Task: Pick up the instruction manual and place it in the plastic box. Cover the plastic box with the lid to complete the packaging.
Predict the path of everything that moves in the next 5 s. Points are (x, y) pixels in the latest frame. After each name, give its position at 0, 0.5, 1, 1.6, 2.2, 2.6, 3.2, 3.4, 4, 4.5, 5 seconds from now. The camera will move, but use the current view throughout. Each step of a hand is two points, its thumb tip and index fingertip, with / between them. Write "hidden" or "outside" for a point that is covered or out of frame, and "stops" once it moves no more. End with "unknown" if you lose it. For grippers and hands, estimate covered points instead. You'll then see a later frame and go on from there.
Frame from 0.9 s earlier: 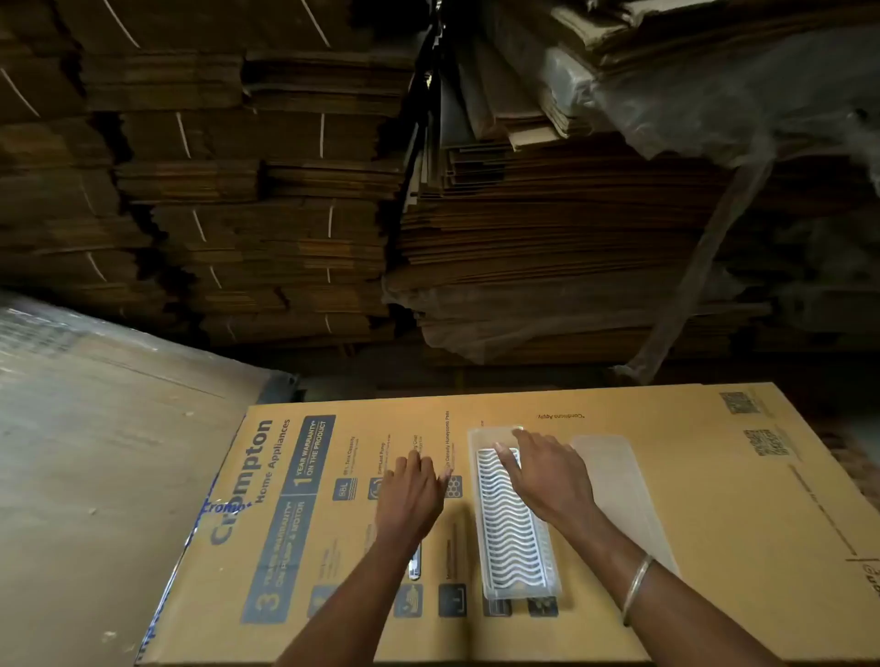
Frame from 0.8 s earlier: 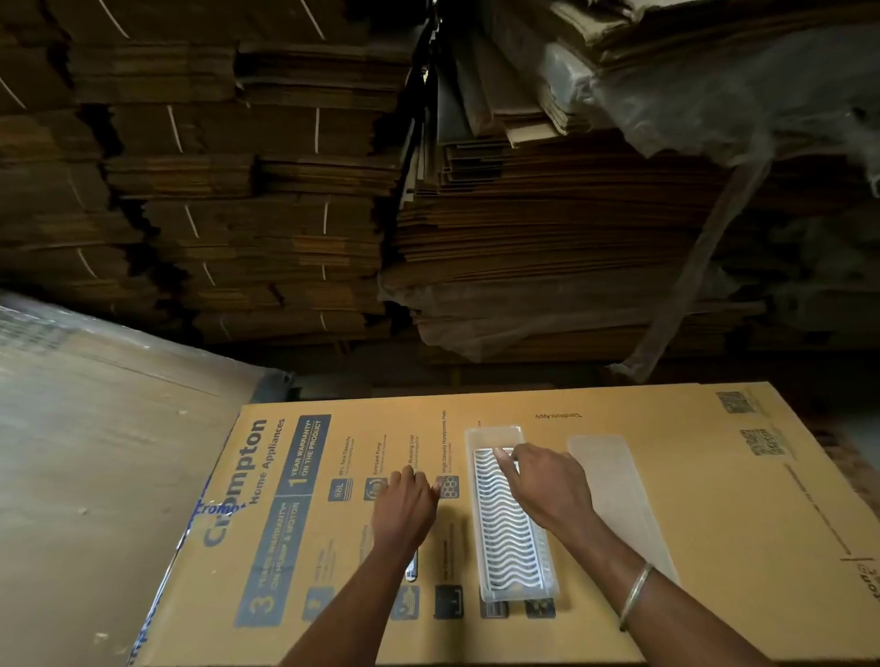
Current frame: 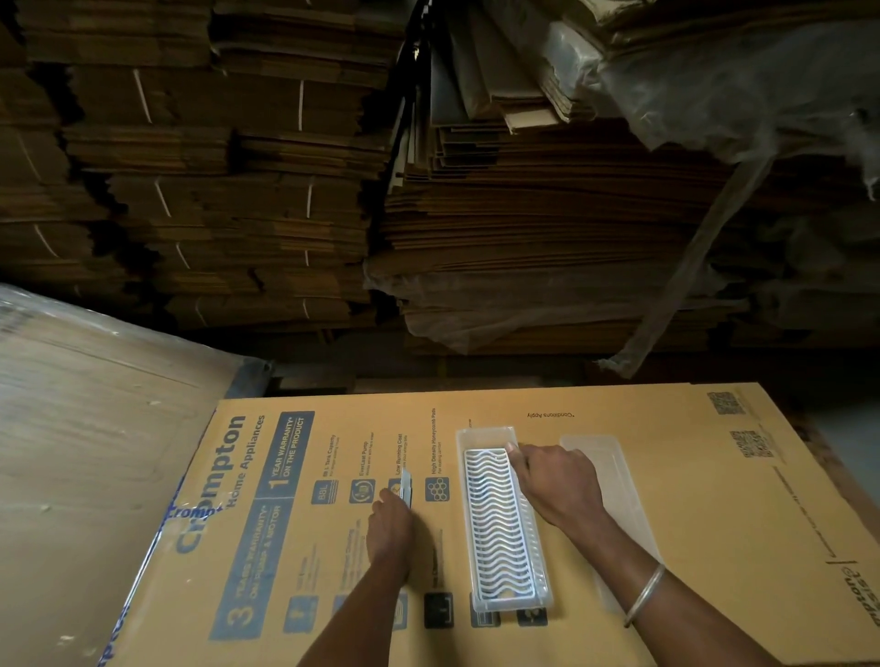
silver and black utility knife: (406, 512) (405, 499) (421, 457) (427, 461) (480, 497) (499, 513) (499, 522) stops
translucent plastic lid: (613, 512) (613, 512) (613, 512) (613, 512) (613, 512) (613, 512) (613, 512) (613, 512) (615, 519) (537, 492) (501, 515)
left hand: (394, 507)/(390, 497) (410, 486)/(405, 490) (423, 449)/(426, 433) (436, 474)/(430, 431) (483, 494)/(480, 496) (498, 512)/(486, 505) (496, 523)/(493, 509) (490, 512)/(494, 503) (472, 508)/(457, 487) (466, 505)/(460, 499) (472, 554)/(462, 510)
right hand: (512, 444)/(527, 469) (514, 449)/(530, 478) (500, 442)/(516, 473) (497, 449)/(517, 480) (537, 458)/(548, 489) (579, 478)/(596, 513) (579, 488)/(595, 515) (579, 497)/(598, 501) (581, 537)/(622, 499) (498, 517)/(542, 459) (462, 533)/(508, 477)

